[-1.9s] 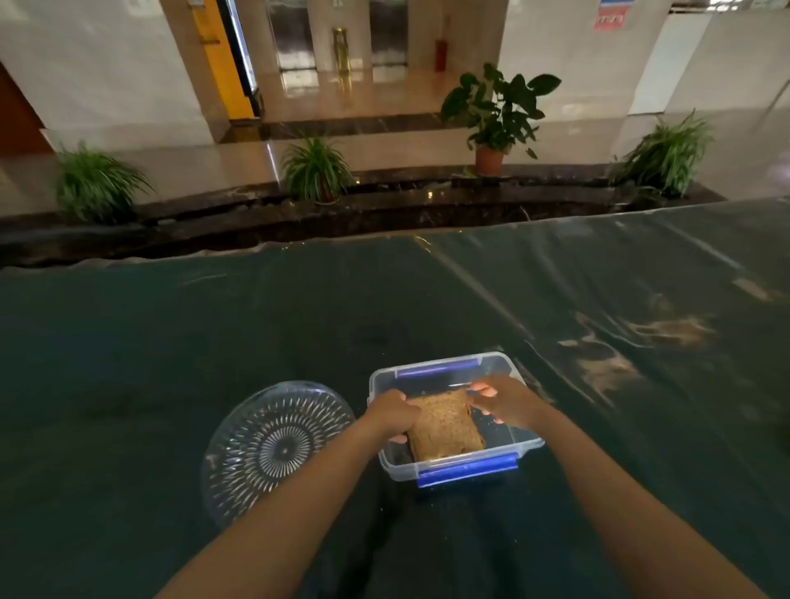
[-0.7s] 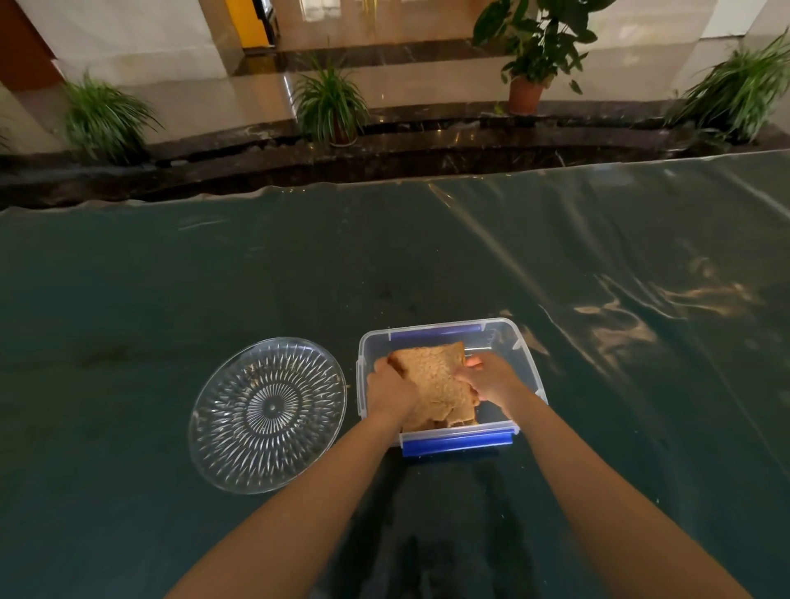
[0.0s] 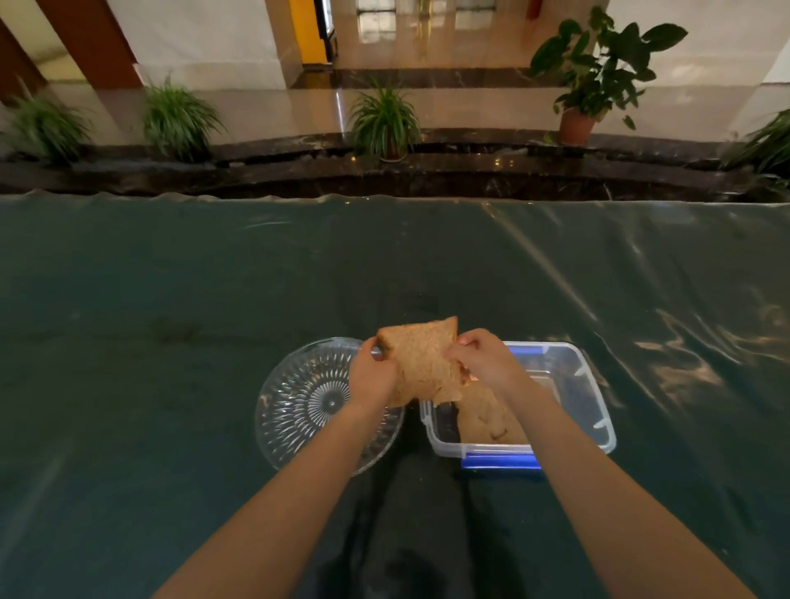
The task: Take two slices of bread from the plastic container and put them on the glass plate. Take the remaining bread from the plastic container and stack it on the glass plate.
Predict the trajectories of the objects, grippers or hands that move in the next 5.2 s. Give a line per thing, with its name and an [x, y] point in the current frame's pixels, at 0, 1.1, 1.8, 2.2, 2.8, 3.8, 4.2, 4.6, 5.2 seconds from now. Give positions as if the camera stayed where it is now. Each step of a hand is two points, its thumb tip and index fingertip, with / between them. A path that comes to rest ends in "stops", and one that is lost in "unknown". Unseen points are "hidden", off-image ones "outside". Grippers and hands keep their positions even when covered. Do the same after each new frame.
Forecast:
two slices of brown bread: [420, 361] [345, 369] [342, 368] [335, 365] stops
brown bread slices with torn top slice: [490, 416] [490, 416] [490, 416] [490, 416] [490, 416] [494, 411] [496, 404] [488, 366] [355, 363]
left hand: [392, 357]/[384, 338] [315, 363]/[317, 349] [313, 371]/[308, 350] [304, 378]/[310, 389] [425, 370]/[431, 378] [472, 399]/[481, 403] [475, 389]/[478, 392] [468, 357]/[469, 357] [322, 357]/[331, 350]
right hand: [443, 346]/[452, 341] [360, 357]/[367, 367] [351, 365]/[380, 349] [360, 373]/[391, 348] [452, 360]/[458, 359] [512, 406]/[512, 408] [515, 393]/[514, 393] [513, 346]/[510, 349] [374, 346]/[380, 347]

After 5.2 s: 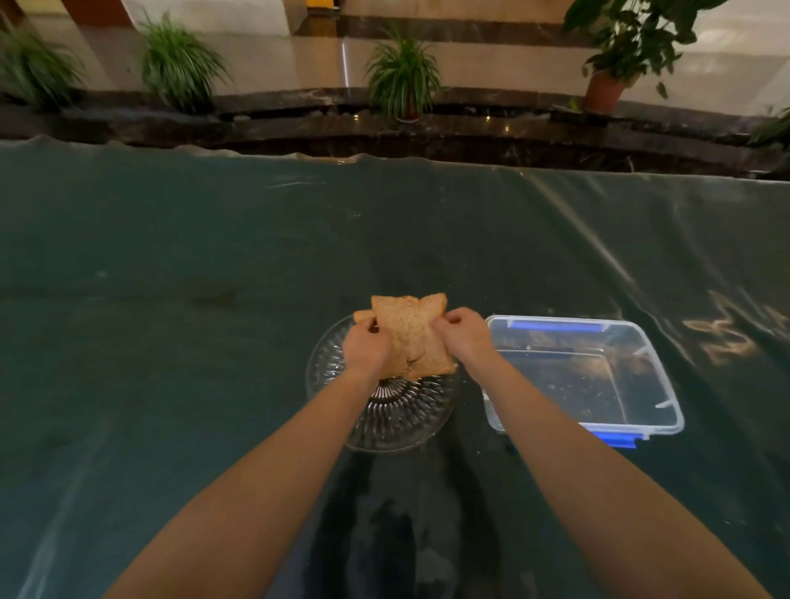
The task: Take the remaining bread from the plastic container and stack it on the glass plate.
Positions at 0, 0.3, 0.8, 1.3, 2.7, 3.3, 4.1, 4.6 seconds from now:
brown bread slices with torn top slice: [412, 336] [390, 342] [388, 344] [389, 345] [389, 336] [389, 339] [387, 351] [388, 361]
left hand: [379, 328]/[385, 321] [363, 329]/[368, 328] [364, 338]/[366, 330] [371, 339]/[373, 332] [367, 335]/[371, 326] [365, 339]/[373, 339] [363, 349]/[368, 341] [365, 355]/[363, 344]
right hand: [435, 319]/[437, 320] [413, 325]/[417, 330] [408, 330]/[416, 334] [401, 333]/[410, 333] [405, 334]/[418, 324] [407, 339]/[419, 331] [405, 352]/[416, 340] [410, 364]/[418, 354]

